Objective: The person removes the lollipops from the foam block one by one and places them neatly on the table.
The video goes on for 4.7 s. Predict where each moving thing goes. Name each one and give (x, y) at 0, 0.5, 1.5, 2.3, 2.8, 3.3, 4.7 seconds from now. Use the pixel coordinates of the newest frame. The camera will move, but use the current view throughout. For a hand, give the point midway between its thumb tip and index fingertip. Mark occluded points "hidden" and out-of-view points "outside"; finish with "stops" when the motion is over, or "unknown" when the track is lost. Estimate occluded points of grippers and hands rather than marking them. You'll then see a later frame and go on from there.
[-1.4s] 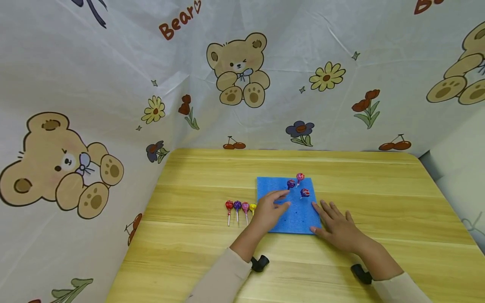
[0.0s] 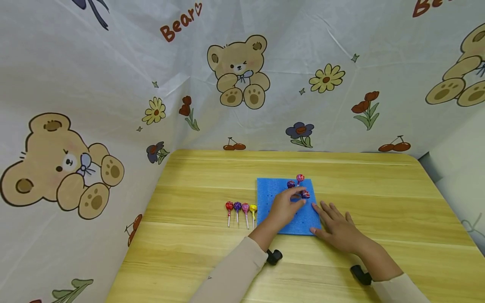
purple lollipop: (305, 194) (304, 194) (298, 190) (278, 189) (266, 194) (245, 196) (220, 207)
left hand: (310, 194) (309, 193) (305, 189) (284, 187) (273, 189) (252, 192) (226, 205)

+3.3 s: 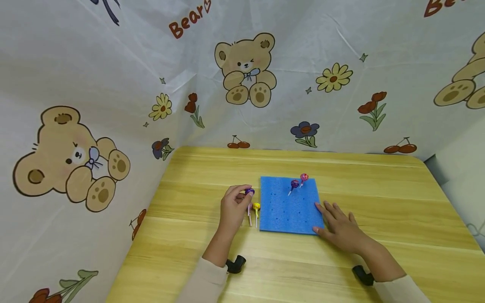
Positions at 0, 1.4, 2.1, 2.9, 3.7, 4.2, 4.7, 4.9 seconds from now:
purple lollipop: (249, 194) (224, 204) stops
left hand: (256, 190) (229, 202) (229, 202) (231, 192) (247, 187) (264, 187) (278, 187) (283, 187)

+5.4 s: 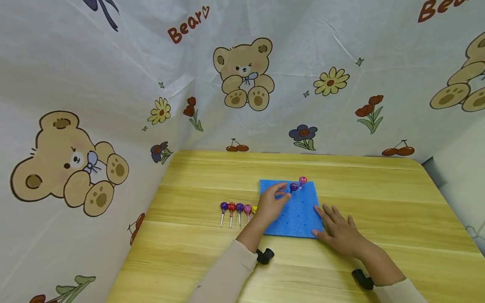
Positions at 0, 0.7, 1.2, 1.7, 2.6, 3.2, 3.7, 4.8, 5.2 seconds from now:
purple lollipop: (293, 188) (294, 193) (292, 191) (291, 189) (276, 190) (255, 190) (233, 193) (214, 204) (214, 204)
left hand: (292, 189) (299, 190) (300, 191) (297, 188) (284, 188) (260, 188) (239, 191) (220, 203) (221, 203)

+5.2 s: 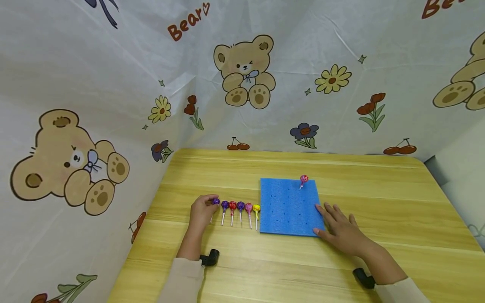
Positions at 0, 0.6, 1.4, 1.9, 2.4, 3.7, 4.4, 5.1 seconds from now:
left hand: (222, 202) (221, 201) (222, 194) (228, 191) (239, 189) (275, 184) (297, 182) (307, 177)

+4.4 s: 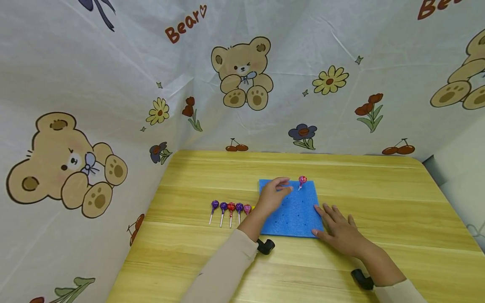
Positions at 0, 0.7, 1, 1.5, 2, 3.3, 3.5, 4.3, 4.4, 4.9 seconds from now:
pink lollipop: (302, 180) (302, 180) (302, 181) (301, 181) (300, 180) (292, 176) (289, 175) (259, 175) (253, 177) (234, 183)
left hand: (295, 183) (306, 178) (308, 181) (307, 182) (306, 180) (297, 174) (294, 173) (263, 172) (259, 173) (241, 180)

